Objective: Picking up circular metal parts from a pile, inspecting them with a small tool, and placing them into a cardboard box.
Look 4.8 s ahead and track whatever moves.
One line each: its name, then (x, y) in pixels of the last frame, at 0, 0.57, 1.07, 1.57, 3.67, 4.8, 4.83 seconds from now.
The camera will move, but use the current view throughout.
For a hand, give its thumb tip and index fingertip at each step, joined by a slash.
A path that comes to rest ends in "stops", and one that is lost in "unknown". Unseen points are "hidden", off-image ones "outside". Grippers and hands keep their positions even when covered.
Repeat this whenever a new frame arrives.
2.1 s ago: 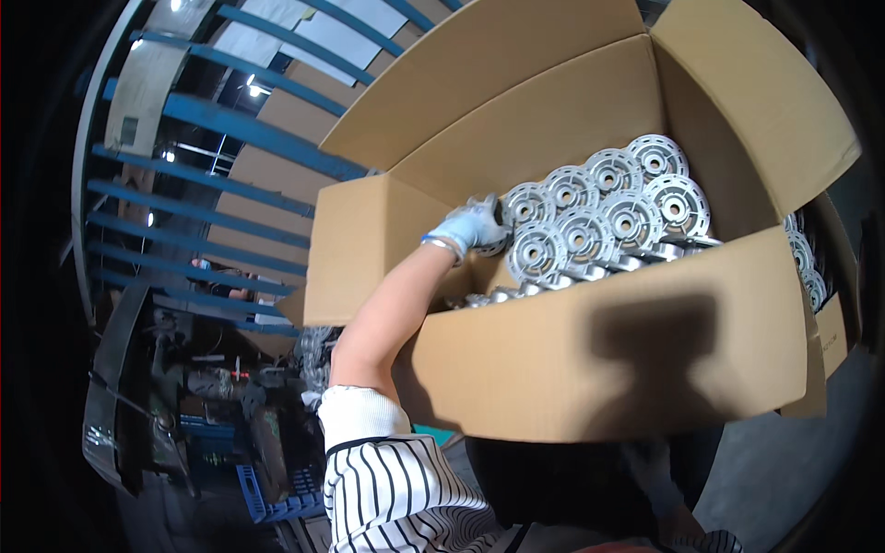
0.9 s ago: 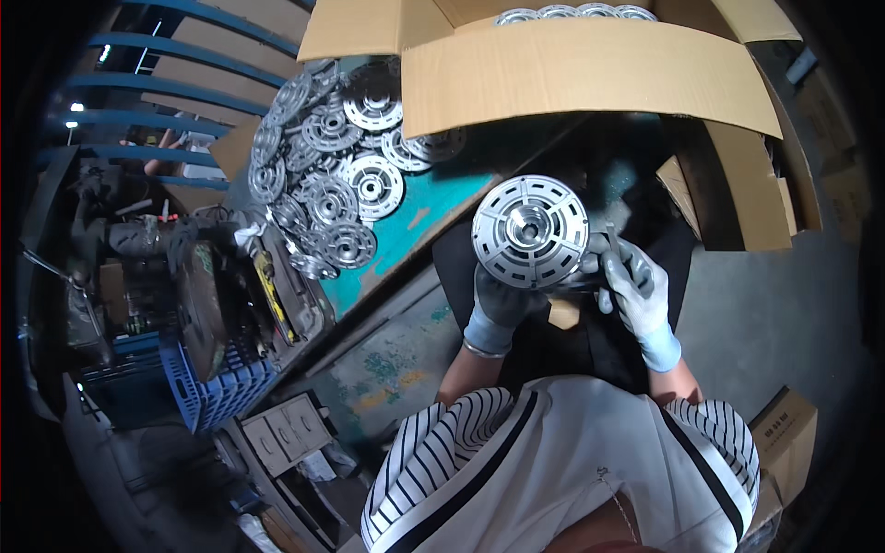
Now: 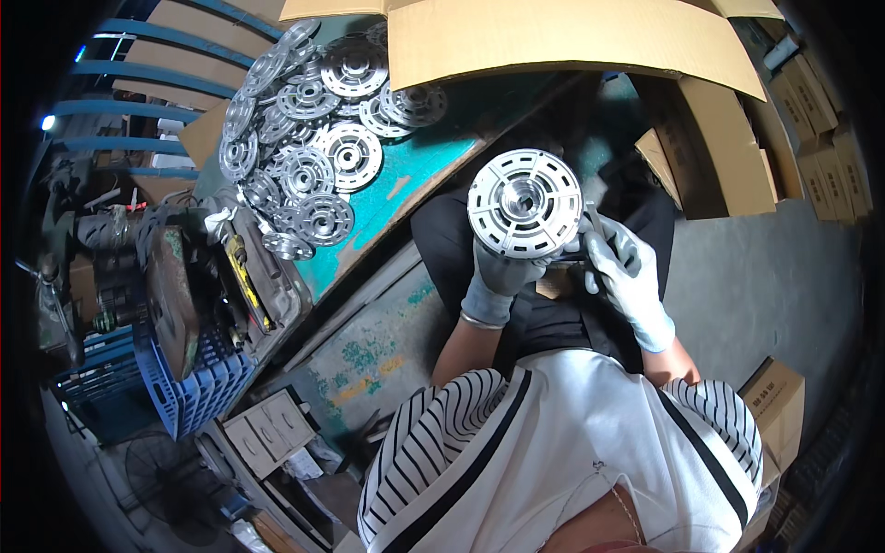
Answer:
round slotted silver metal part: (524, 203) (528, 196) (536, 199) (549, 222) (513, 190) (524, 197) (525, 197)
small thin metal scraper tool: (597, 227) (592, 210) (597, 201) (594, 172) (565, 250) stops
left hand: (551, 239)/(554, 216) (547, 234)/(535, 211) (511, 223)/(528, 200) (516, 215)/(541, 194) (539, 245)/(525, 203) (520, 244)/(533, 219) (522, 245)/(534, 220)
right hand: (591, 239)/(580, 215) (590, 222)/(578, 213) (593, 215)/(580, 200) (590, 202)/(593, 200) (565, 268)/(556, 248) stops

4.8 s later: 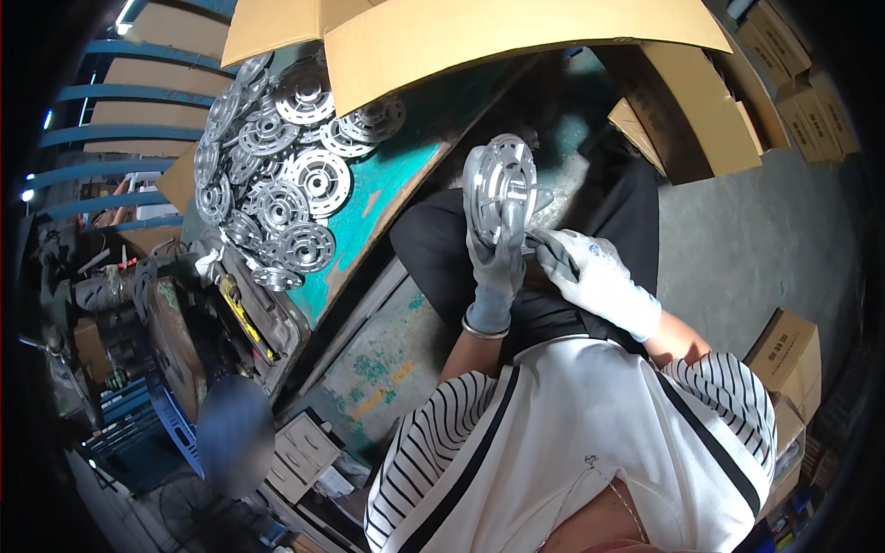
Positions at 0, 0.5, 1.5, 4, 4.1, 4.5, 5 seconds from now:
round slotted silver metal part: (498, 192) (503, 182) (234, 230) hidden hidden hidden hidden
small thin metal scraper tool: (541, 245) (575, 232) (560, 204) (584, 160) (581, 166) (578, 171) (569, 167)
left hand: (503, 240)/(510, 214) (521, 221)/(496, 182) (237, 216)/(220, 237) (454, 183)/(472, 152) (537, 193)/(474, 156) (524, 189)/(499, 165) (530, 196)/(489, 167)
right hand: (548, 259)/(542, 238) (566, 242)/(561, 227) (556, 214)/(545, 205) (579, 169)/(561, 159) (578, 172)/(560, 162) (574, 183)/(556, 175) (566, 185)/(555, 173)

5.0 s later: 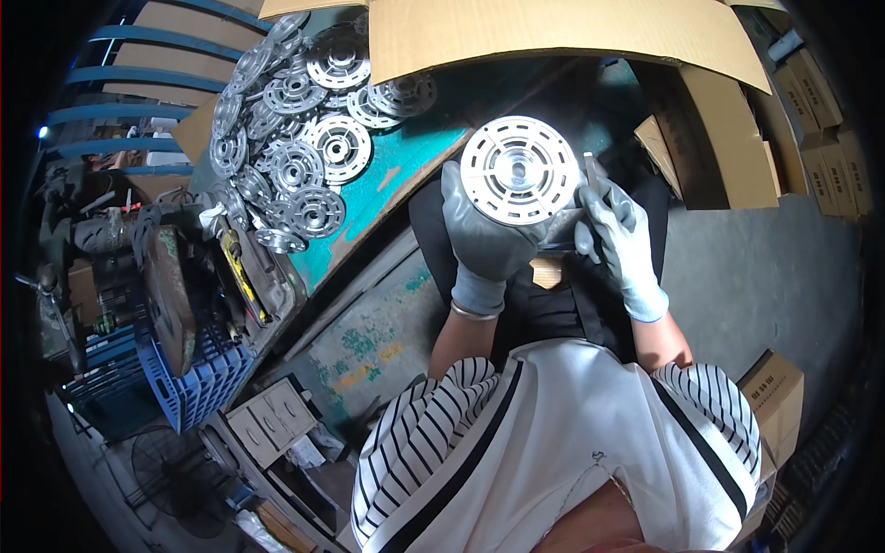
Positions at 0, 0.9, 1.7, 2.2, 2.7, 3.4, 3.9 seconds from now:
round slotted silver metal part: (519, 170) (521, 178) (495, 160) (510, 165) (494, 170) stops
small thin metal scraper tool: (593, 176) (576, 187) (545, 225) (566, 201) (594, 183) (546, 229) (543, 227)
left hand: (551, 197)/(517, 161) (421, 185)/(505, 150) (523, 200)/(493, 157) (492, 214)/(509, 176) (499, 192)/(506, 158) (485, 178)/(511, 159) (530, 199)/(504, 170)
right hand: (588, 192)/(578, 178) (557, 212)/(564, 173) (549, 242)/(544, 220) (557, 214)/(549, 203) (598, 206)/(579, 192) (552, 249)/(546, 229) (545, 243)/(543, 222)

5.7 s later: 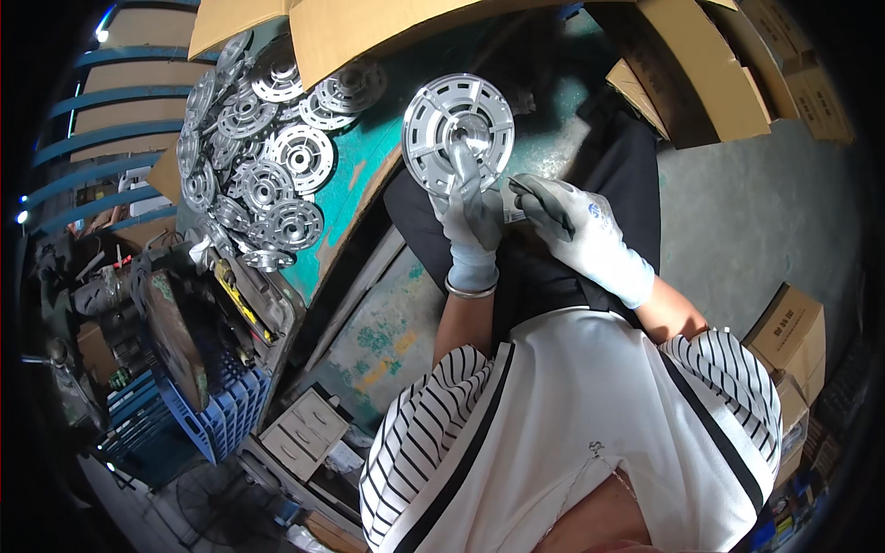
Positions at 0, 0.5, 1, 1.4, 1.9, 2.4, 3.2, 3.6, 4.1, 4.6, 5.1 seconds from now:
round slotted silver metal part: (459, 135) (458, 134) (468, 143) (470, 146) (466, 152) (467, 152) (471, 157) (475, 157) (483, 153) (517, 161) (260, 72)
small thin metal scraper tool: (527, 192) (548, 180) (560, 173) (560, 173) (526, 201) (523, 204) (540, 199) (547, 202) (581, 190) (586, 181) (593, 171)
left hand: (480, 181)/(473, 153) (378, 168)/(444, 104) (389, 170)/(467, 116) (391, 173)/(462, 121) (398, 184)/(463, 131) (424, 194)/(479, 156) (492, 179)/(494, 158) (539, 200)/(520, 167) (497, 172)/(491, 135) (549, 202)/(544, 145) (299, 70)/(265, 53)
right hand: (531, 217)/(523, 180) (545, 201)/(535, 176) (552, 188)/(541, 168) (556, 187)/(542, 170) (532, 226)/(521, 201) (531, 228)/(521, 209) (534, 214)/(523, 196) (545, 218)/(533, 199) (572, 201)/(555, 181) (592, 163)/(567, 155) (588, 140)/(566, 142)

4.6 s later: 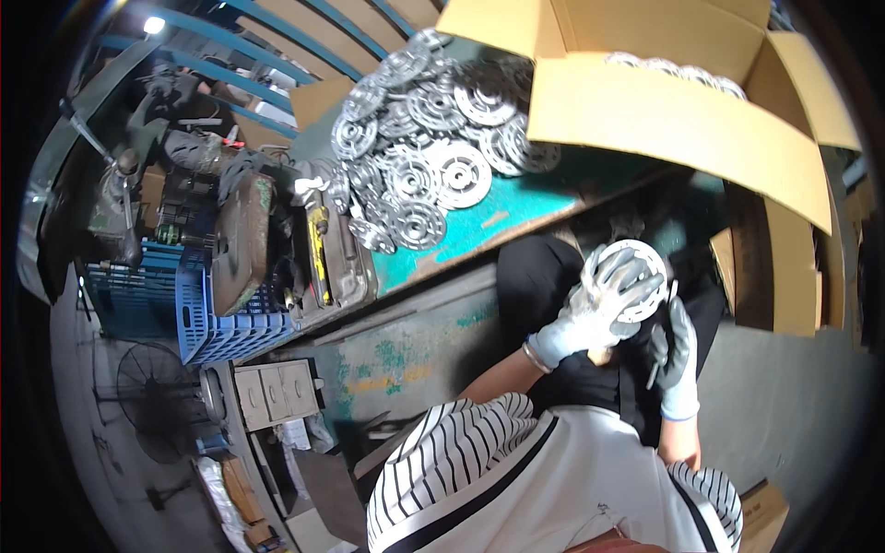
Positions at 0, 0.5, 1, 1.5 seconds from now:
round slotted silver metal part: (626, 282) (466, 83) (465, 85) hidden
left hand: (631, 324)/(653, 280) (498, 106)/(478, 70) (504, 96)/(485, 70) (578, 199)/(562, 172)
right hand: (677, 310)/(661, 294) (681, 290)/(664, 284) (719, 123)/(702, 121) (672, 114)/(662, 105)

